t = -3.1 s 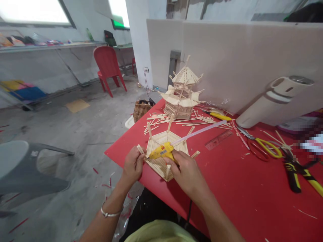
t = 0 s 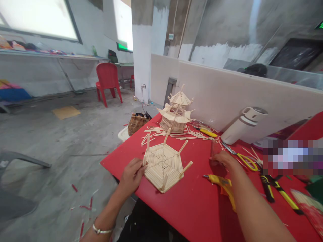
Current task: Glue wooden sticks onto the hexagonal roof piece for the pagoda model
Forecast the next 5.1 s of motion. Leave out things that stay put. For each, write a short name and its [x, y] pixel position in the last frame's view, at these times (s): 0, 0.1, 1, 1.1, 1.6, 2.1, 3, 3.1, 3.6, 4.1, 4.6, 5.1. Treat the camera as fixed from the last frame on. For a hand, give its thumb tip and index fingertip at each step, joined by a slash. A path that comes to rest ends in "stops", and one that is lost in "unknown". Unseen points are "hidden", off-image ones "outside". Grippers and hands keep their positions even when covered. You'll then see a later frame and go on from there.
clear plastic ruler: hidden hidden [186, 148] [177, 149] [169, 153] [169, 154] [169, 153] [169, 153] [169, 153] [212, 151] [202, 157] [202, 157]

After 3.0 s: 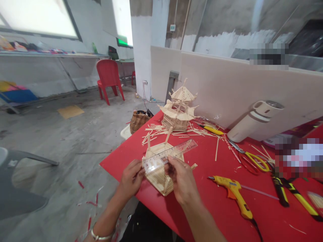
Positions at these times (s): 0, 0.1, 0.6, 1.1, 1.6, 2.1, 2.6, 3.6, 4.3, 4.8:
clear plastic ruler: [170, 155] [170, 155] [170, 155] [218, 150] [207, 158] stops
left hand: [145, 170]/[147, 172] [145, 169]/[148, 172] [145, 169]/[148, 171] [145, 169]/[148, 170] [145, 169]/[148, 169] [145, 169]/[149, 170] [144, 169]/[146, 174] [144, 169]/[147, 172] [145, 169]/[150, 165] [145, 169]/[150, 167]
right hand: [168, 157]/[165, 161] [168, 157]/[165, 161] [168, 156]/[165, 162] [221, 148]/[221, 154] [212, 160]/[198, 155] [149, 167]/[146, 160] [143, 169]/[142, 165] stops

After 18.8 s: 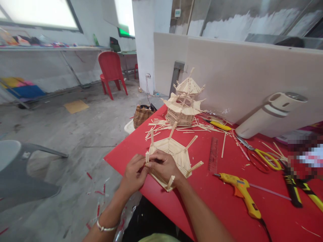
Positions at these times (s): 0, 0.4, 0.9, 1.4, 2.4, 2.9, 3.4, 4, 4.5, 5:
hexagonal wooden stick roof piece: [169, 161] [169, 161] [169, 161] [169, 162] [169, 162] [169, 161] [170, 162] [169, 163] [169, 158] [172, 155]
left hand: [149, 165]/[151, 166] [149, 165]/[152, 165] [149, 164]/[151, 166] [149, 165]/[153, 165] [149, 165]/[154, 162] [149, 166]/[154, 161] [148, 168]/[150, 157] [167, 190]/[164, 178] [163, 183]/[165, 181] [159, 172]/[160, 168]
right hand: [147, 165]/[146, 161] [146, 165]/[146, 161] [147, 165]/[146, 161] [146, 165]/[146, 161] [146, 166]/[146, 161] [146, 167]/[146, 160] [163, 150]/[151, 153] [181, 146]/[161, 145] [206, 194]/[194, 184] [170, 187]/[166, 173]

